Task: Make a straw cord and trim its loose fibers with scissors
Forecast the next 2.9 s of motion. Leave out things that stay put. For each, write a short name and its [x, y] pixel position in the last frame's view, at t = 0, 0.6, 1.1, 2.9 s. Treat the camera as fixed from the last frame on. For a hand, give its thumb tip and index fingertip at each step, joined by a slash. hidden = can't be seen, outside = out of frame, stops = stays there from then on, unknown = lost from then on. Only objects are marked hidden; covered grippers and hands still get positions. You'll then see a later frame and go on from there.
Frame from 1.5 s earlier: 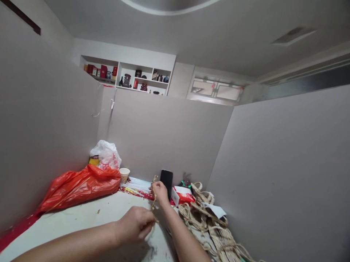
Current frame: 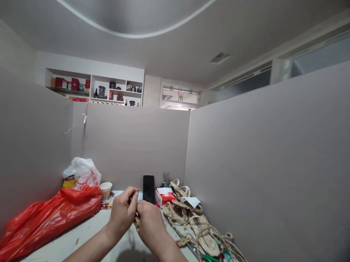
long twisted straw cord: [137, 217] [127, 213] [135, 205] [135, 224]
left hand: [137, 194]/[138, 198] [131, 188]/[132, 191] [133, 197]/[136, 195] [134, 184]/[132, 185]
right hand: [136, 216]/[134, 217] [133, 212]/[132, 217] [145, 200]/[143, 205] [141, 193]/[136, 183]

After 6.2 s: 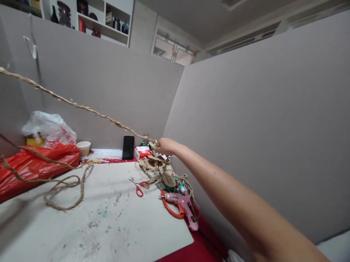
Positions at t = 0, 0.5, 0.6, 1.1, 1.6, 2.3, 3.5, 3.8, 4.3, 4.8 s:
long twisted straw cord: [87, 109] [102, 115] [102, 119] [100, 141] [91, 206] [72, 213] [55, 186] [57, 188] [59, 192] [67, 195]
right hand: [152, 145]/[154, 145] [166, 111]/[173, 120] [166, 114]/[172, 122] [157, 135]/[164, 138] [150, 131]/[157, 139] [109, 174]/[111, 183] [117, 187]/[119, 191] [117, 187]/[121, 189] [155, 176]/[155, 177] [185, 209]/[187, 213]

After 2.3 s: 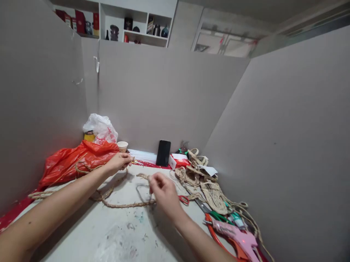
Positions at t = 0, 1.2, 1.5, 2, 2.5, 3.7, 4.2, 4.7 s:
pink hot glue gun: [242, 239] [242, 239] [242, 239] [242, 239] [240, 239] [188, 220] [186, 222] [184, 224]
long twisted straw cord: [118, 206] [106, 177] [107, 179] [109, 183] [114, 188] [102, 186] stops
left hand: [136, 159]/[131, 162] [153, 192]/[152, 197] [151, 196]/[155, 198] [157, 191]/[157, 196] [160, 198]/[158, 203] [158, 200]/[157, 203] stops
right hand: [152, 178]/[152, 187] [157, 192]/[158, 198] [158, 193]/[161, 196] [207, 194]/[205, 195] [247, 250]/[249, 256] [176, 226]/[178, 244] unknown

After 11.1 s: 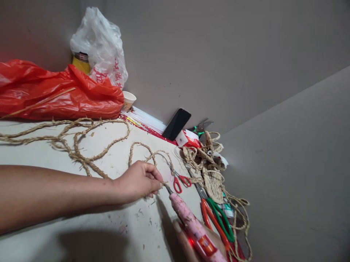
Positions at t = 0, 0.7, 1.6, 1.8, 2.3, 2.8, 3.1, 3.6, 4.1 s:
pink hot glue gun: [194, 228] [194, 212] [172, 218] [179, 226] stops
left hand: [162, 187]/[161, 184] [163, 184]/[162, 181] [165, 195]/[164, 192] [169, 204]/[167, 201] [172, 225]/[173, 226] [172, 218]/[174, 224] [170, 229]/[170, 226] [165, 240]/[160, 249] [169, 205]/[169, 208]
right hand: [176, 226]/[173, 204] [180, 214]/[182, 214] [184, 232]/[185, 214] [190, 227]/[189, 208] [177, 223]/[175, 235] [196, 221]/[190, 215] [184, 238]/[173, 221] [179, 241]/[185, 256] [187, 240]/[187, 210]

